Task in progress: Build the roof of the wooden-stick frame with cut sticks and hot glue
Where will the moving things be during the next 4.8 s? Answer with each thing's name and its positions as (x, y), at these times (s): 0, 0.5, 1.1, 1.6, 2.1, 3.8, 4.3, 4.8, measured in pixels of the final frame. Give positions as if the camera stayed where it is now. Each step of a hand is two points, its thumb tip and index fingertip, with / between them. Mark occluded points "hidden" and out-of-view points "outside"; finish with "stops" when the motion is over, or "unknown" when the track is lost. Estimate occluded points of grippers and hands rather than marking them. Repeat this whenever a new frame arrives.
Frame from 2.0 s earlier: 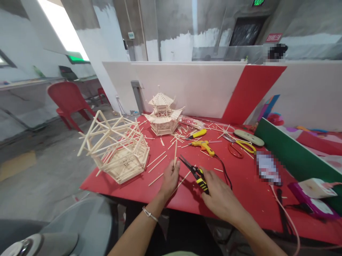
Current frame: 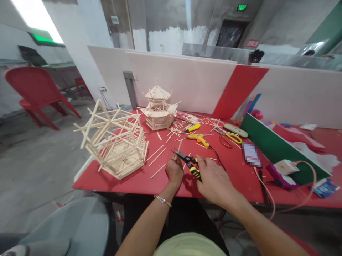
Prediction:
black and yellow snips: (191, 166) (194, 164) (194, 161) (193, 158) (195, 163) (215, 158) (205, 168) (197, 175)
bunch of short wooden sticks: (178, 151) (179, 152) (175, 152) (174, 148) (170, 149) (186, 161) (176, 161) (165, 161)
long wooden stick: (185, 165) (185, 165) (185, 165) (185, 165) (185, 165) (178, 161) (171, 158) (164, 154)
left hand: (177, 158)/(180, 164) (179, 155)/(181, 161) (179, 151)/(177, 161) (178, 149)/(176, 157) (174, 149)/(176, 151) (184, 162)/(183, 166) unknown
right hand: (199, 178)/(198, 157) (204, 176)/(198, 161) (201, 173)/(191, 156) (200, 168)/(191, 157) (201, 173)/(192, 165) (220, 168)/(220, 166) (210, 180)/(201, 173) (208, 184)/(197, 165)

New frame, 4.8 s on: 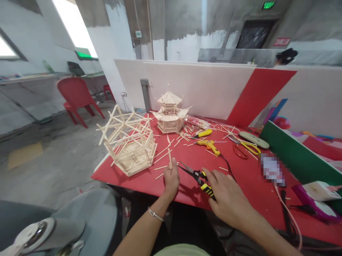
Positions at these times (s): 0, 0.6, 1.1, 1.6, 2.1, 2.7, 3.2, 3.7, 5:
black and yellow snips: (202, 182) (190, 180) (192, 177) (202, 172) (210, 163) (212, 159) (214, 164) (208, 164) (242, 167)
bunch of short wooden sticks: (170, 164) (177, 166) (178, 165) (176, 163) (179, 160) (181, 157) (175, 157) (172, 159) (173, 163)
long wooden stick: (170, 156) (180, 156) (182, 154) (185, 153) (189, 152) (192, 149) (188, 151) (184, 153) hidden
left hand: (174, 159)/(174, 174) (177, 166)/(181, 173) (179, 165)/(182, 171) (182, 161)/(182, 168) (184, 159)/(184, 166) (188, 158)/(187, 164) (182, 159)/(183, 161) (180, 160)/(179, 162) (166, 167)/(168, 167)
right hand: (213, 193)/(203, 171) (204, 189)/(197, 165) (206, 185)/(196, 168) (206, 184)/(197, 165) (206, 181)/(196, 165) (208, 180)/(196, 165) (211, 192)/(195, 177) (210, 194)/(193, 182) (241, 171)/(248, 166)

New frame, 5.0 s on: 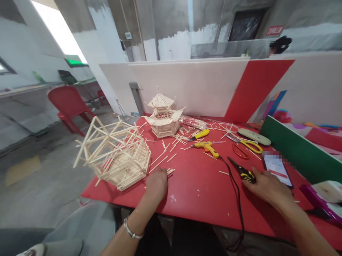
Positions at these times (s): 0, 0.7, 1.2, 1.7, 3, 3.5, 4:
black and yellow snips: (245, 174) (243, 181) stops
hexagonal wooden-stick frame: (116, 154) (116, 154) (116, 154) (116, 154) (116, 154) (116, 154) (120, 162)
bunch of short wooden sticks: (170, 172) (161, 168) (156, 174) (154, 171) (92, 165) (85, 219) (101, 208)
short wooden stick: hidden (174, 164) (182, 168) (170, 166) (110, 136) (154, 139) (152, 150)
left hand: (163, 177)/(165, 177) (169, 172)/(169, 170) (158, 174)/(163, 177) (159, 169)/(163, 180) (106, 151)/(112, 140) (98, 195)/(110, 203) (103, 195)/(110, 186)
right hand: (244, 175)/(252, 169) (174, 172)/(172, 167) (179, 161)/(177, 161) (171, 171)/(168, 172) (107, 135)/(111, 144) (145, 130)/(147, 138) (148, 145)/(149, 152)

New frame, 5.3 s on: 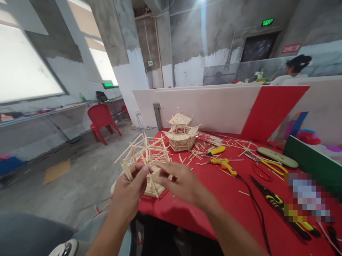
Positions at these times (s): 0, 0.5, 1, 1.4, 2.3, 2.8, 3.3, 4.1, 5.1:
yellow hot glue gun: (224, 164) (221, 165) (189, 142) (163, 125) (157, 121) (159, 117) (159, 122) (175, 126) (180, 136)
hexagonal wooden-stick frame: (150, 165) (147, 172) (151, 169) (148, 171) (148, 169) (146, 167) (148, 172) (153, 180) (153, 177)
bunch of short wooden sticks: (127, 170) (119, 158) (127, 146) (129, 144) (129, 143) (126, 148) (137, 157) (141, 166) (149, 167)
left hand: (150, 168)/(148, 175) (140, 161)/(130, 176) (141, 152)/(132, 164) (141, 151)/(137, 159) (141, 149)/(139, 157) (143, 152)/(134, 165) (149, 157)/(140, 169) (164, 166)/(156, 176) (168, 174)/(158, 183)
right hand: (164, 174)/(158, 168) (222, 164)/(222, 166) (196, 154)/(195, 150) (163, 135)/(172, 127) (164, 130)/(167, 122) (155, 134)/(161, 130) (153, 140)/(157, 136) (166, 145)/(164, 135) (170, 155)/(175, 151)

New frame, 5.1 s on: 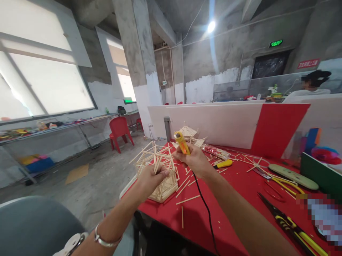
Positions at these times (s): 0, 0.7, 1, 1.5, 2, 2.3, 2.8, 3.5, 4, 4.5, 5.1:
yellow hot glue gun: (182, 142) (173, 136) (170, 132) (167, 132) (167, 132) (165, 132) (165, 132) (167, 133) (170, 147) (169, 150) (170, 151)
bunch of short wooden sticks: (157, 166) (140, 147) (143, 144) stops
left hand: (171, 172)/(163, 179) (152, 153)/(148, 160) (153, 152)/(148, 159) (154, 150)/(149, 157) (154, 151)/(150, 158) (154, 152)/(150, 159) (153, 152)/(148, 159) (154, 151)/(149, 158) stops
right hand: (172, 156)/(178, 154) (173, 148)/(176, 145) (170, 141)/(176, 136) (171, 139)/(175, 134) (172, 139)/(175, 133) (171, 139)/(173, 133) (172, 139)/(173, 133) (173, 139)/(175, 134) (176, 153)/(179, 147) (176, 156)/(177, 150) (177, 156)/(179, 151)

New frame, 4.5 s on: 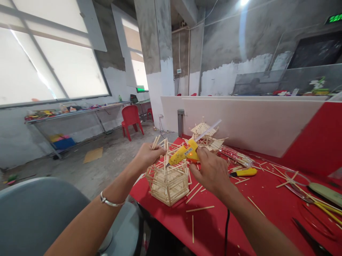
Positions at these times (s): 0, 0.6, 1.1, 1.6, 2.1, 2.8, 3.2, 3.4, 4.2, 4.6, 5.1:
yellow hot glue gun: (185, 152) (186, 153) (190, 154) (190, 155) (190, 155) (192, 155) (192, 155) (192, 155) (193, 155) (192, 155) (207, 161)
bunch of short wooden sticks: (156, 142) (156, 143) (157, 143) (158, 143) (158, 143) (157, 143) (157, 143) (157, 143) (157, 143) (157, 143) (150, 148)
left hand: (168, 150)/(163, 158) (168, 151)/(163, 159) (169, 150)/(163, 159) (168, 152)/(163, 159) (169, 152)/(163, 159) (169, 151)/(165, 158) (169, 151)/(165, 158) (169, 151)/(165, 158) (169, 150)/(163, 158) (168, 149)/(162, 157) (161, 150)/(156, 162)
right hand: (194, 161)/(195, 153) (195, 161)/(197, 154) (197, 163)/(200, 156) (197, 163)/(200, 157) (198, 163)/(201, 157) (199, 164)/(202, 158) (200, 164)/(202, 158) (200, 164)/(202, 158) (200, 164)/(203, 159) (200, 164)/(203, 160) (209, 172)/(215, 169)

